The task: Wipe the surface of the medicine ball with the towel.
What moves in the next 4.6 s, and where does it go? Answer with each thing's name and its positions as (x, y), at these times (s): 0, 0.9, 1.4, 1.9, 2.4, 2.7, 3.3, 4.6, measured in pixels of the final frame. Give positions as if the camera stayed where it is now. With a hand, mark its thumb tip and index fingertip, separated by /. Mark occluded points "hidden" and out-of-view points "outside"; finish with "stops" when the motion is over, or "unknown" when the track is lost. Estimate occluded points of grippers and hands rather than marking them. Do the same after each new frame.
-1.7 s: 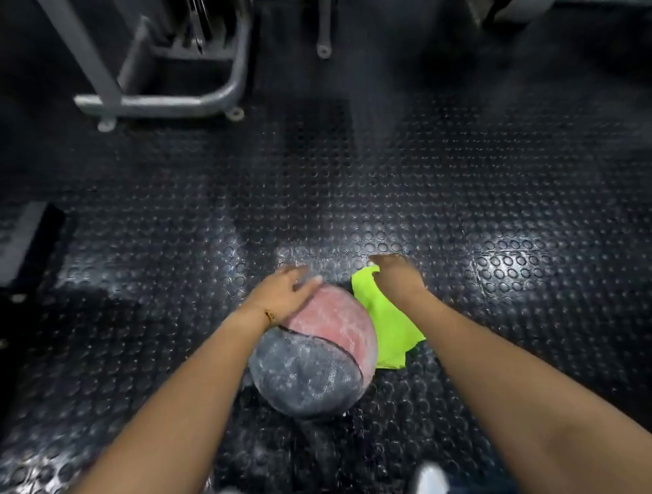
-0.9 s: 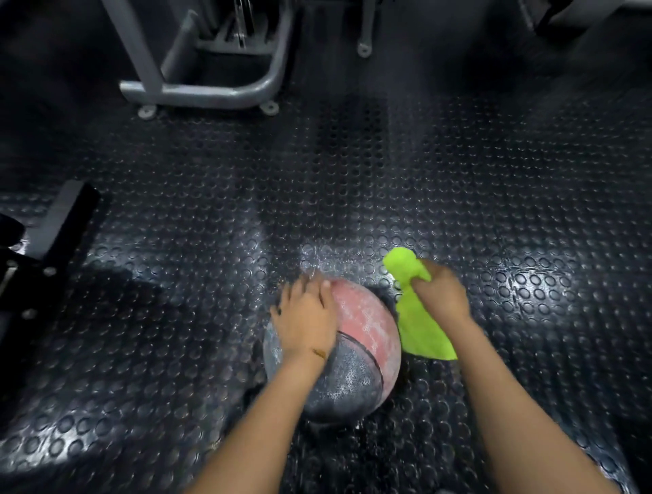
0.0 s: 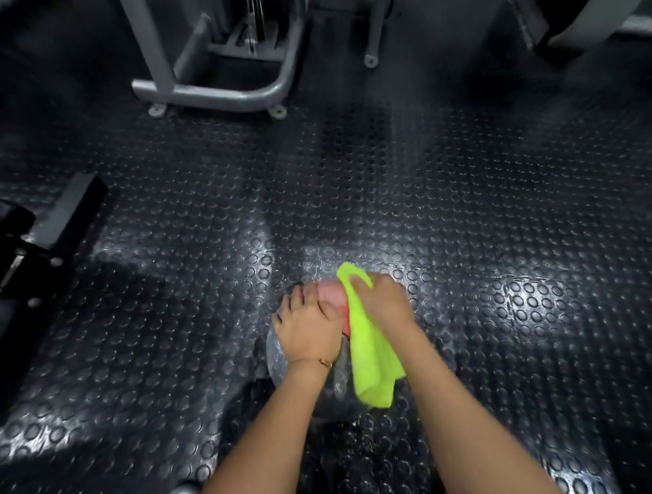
red and black medicine ball: (332, 349) (329, 349) (330, 349) (329, 349) (331, 352) (324, 346) (310, 342) (311, 341)
neon green towel: (371, 341) (370, 330) (370, 347) (379, 358) (384, 362) (379, 360) (362, 346) (370, 335)
left hand: (320, 304)/(311, 283) (311, 292)/(312, 279) (307, 300)/(301, 280) (305, 295)/(306, 280) (315, 303)/(312, 285) (309, 279)/(314, 274) (301, 294)/(300, 271) (310, 277)/(309, 257)
right hand: (351, 277)/(363, 276) (346, 274)/(356, 263) (339, 290)/(358, 279) (339, 306)/(339, 290) (354, 291)/(350, 279) (343, 308)/(340, 293) (339, 296)/(352, 283) (353, 277)/(361, 272)

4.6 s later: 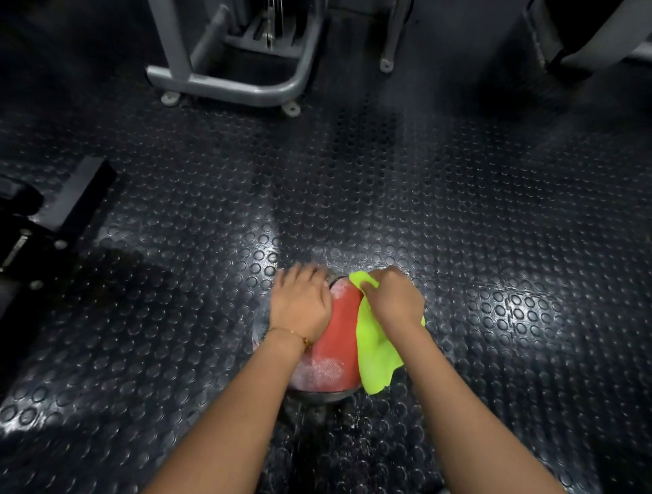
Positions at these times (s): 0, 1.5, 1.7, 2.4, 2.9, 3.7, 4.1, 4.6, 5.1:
red and black medicine ball: (319, 340) (320, 335) (319, 335) (318, 335) (321, 329) stops
neon green towel: (377, 338) (384, 331) (367, 342) (369, 350) (381, 336) (374, 339) (372, 331) (379, 343) (375, 329)
left hand: (322, 276)/(321, 257) (314, 292)/(304, 270) (313, 290)/(304, 268) (319, 283)/(321, 257) (315, 292)/(297, 270) (323, 284)/(315, 257) (328, 276)/(321, 258) (329, 285)/(325, 265) (328, 288)/(325, 268)
right hand: (364, 280)/(371, 275) (365, 276)/(371, 269) (340, 291)/(342, 276) (348, 296)/(348, 281) (373, 285)/(385, 280) (360, 290)/(367, 280) (358, 283)/(369, 278) (360, 287)/(370, 280) (359, 278)/(362, 266)

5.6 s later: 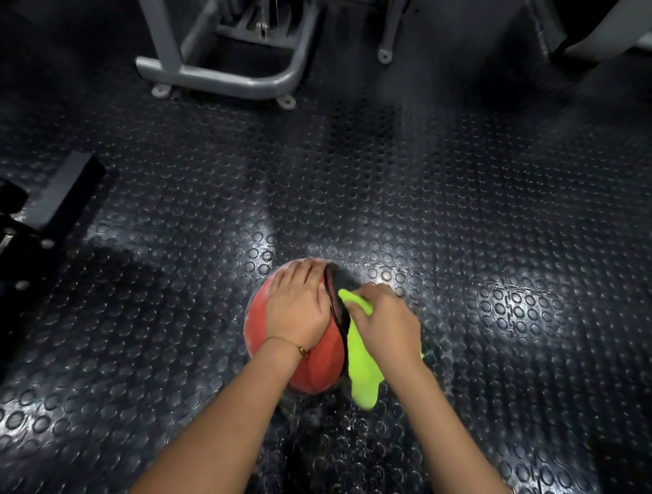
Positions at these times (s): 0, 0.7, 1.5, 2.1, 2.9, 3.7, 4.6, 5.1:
red and black medicine ball: (311, 327) (309, 328) (308, 329) (310, 331) (312, 340) (314, 332) stops
neon green towel: (365, 351) (378, 345) (371, 346) (372, 333) (373, 347) (368, 328) (371, 337) (368, 339)
left hand: (321, 284)/(322, 261) (321, 298)/(311, 272) (325, 296)/(318, 273) (319, 290)/(304, 270) (322, 310)/(313, 287) (322, 292)/(303, 276) (317, 292)/(311, 274) (319, 290)/(311, 266)
right hand: (351, 297)/(355, 285) (368, 297)/(374, 291) (357, 297)/(362, 292) (353, 276)/(365, 272) (362, 287)/(372, 283) (346, 269)/(353, 262) (362, 279)/(370, 273) (354, 282)/(364, 273)

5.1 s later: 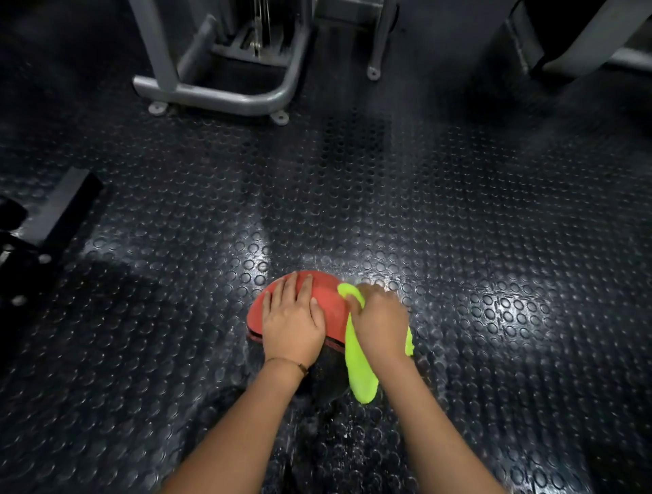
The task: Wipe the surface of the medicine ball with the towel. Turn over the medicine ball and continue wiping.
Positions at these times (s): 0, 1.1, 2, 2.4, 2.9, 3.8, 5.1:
red and black medicine ball: (313, 339) (311, 342) (311, 334) (310, 333) (310, 346) (309, 343) (356, 342)
neon green towel: (362, 345) (371, 352) (359, 362) (356, 359) (364, 360) (375, 348) (408, 387)
left hand: (314, 299)/(306, 276) (311, 304)/(311, 287) (311, 288)/(309, 266) (305, 288)/(297, 273) (326, 301)/(311, 284) (324, 289)/(314, 273) (350, 288)/(323, 276)
right hand: (347, 290)/(357, 282) (363, 303)/(370, 301) (336, 315)/(340, 313) (338, 309)/(344, 307) (353, 319)/(359, 321) (363, 292)/(375, 313) (425, 317)/(414, 347)

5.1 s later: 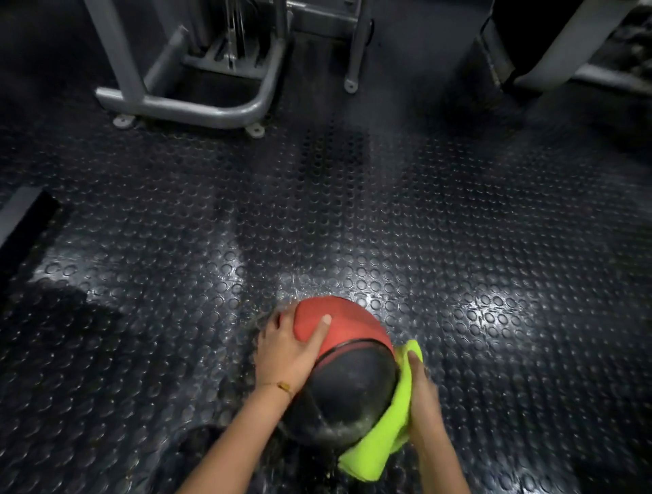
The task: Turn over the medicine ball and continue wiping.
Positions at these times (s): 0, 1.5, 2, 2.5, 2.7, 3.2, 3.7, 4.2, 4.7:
red and black medicine ball: (335, 373) (308, 376) (306, 381) (309, 375) (307, 375) (307, 379) (307, 388) (303, 396) (303, 395)
neon green towel: (392, 420) (341, 374) (359, 384) (357, 384) (357, 371) (345, 389) (366, 386) (355, 394) (361, 394)
left hand: (326, 316)/(299, 300) (277, 318)/(270, 304) (282, 330)/(275, 308) (288, 318)/(282, 301) (286, 319)/(283, 300) (281, 322)/(276, 302) (288, 333)/(290, 308) (283, 346)/(285, 316) (283, 342)/(288, 313)
right hand: (408, 342)/(399, 374) (312, 336)/(355, 303) (353, 312)/(360, 308) (349, 314)/(356, 307) (339, 302)/(349, 298) (327, 323)/(331, 299) (343, 315)/(350, 309) (318, 327)/(326, 316) (328, 328)/(332, 316)

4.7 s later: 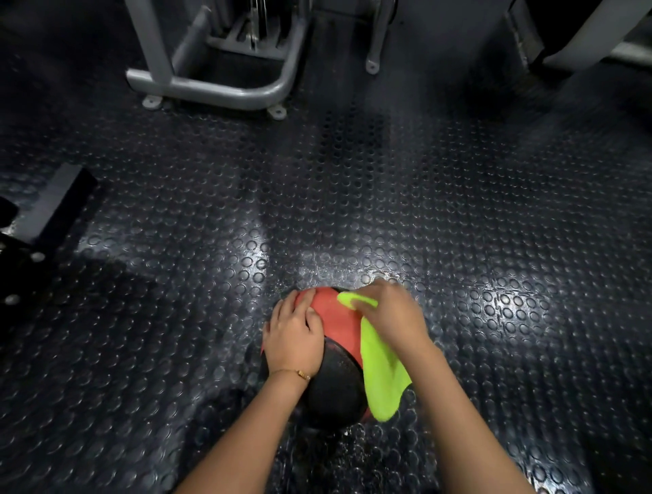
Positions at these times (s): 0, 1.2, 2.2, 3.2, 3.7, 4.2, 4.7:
red and black medicine ball: (328, 358) (321, 335) (311, 333) (302, 337) (301, 339) (296, 334) (298, 334)
neon green towel: (381, 359) (362, 356) (356, 354) (349, 358) (354, 358) (339, 350) (351, 365)
left hand: (311, 309)/(313, 284) (331, 290)/(329, 273) (293, 282)/(287, 266) (309, 285)/(301, 266) (292, 288)/(289, 268) (286, 277)/(287, 260) (291, 275)/(294, 261)
right hand: (351, 298)/(355, 288) (349, 299)/(348, 290) (346, 301)/(347, 289) (337, 310)/(334, 300) (353, 298)/(356, 294) (325, 296)/(322, 283) (342, 304)/(340, 295)

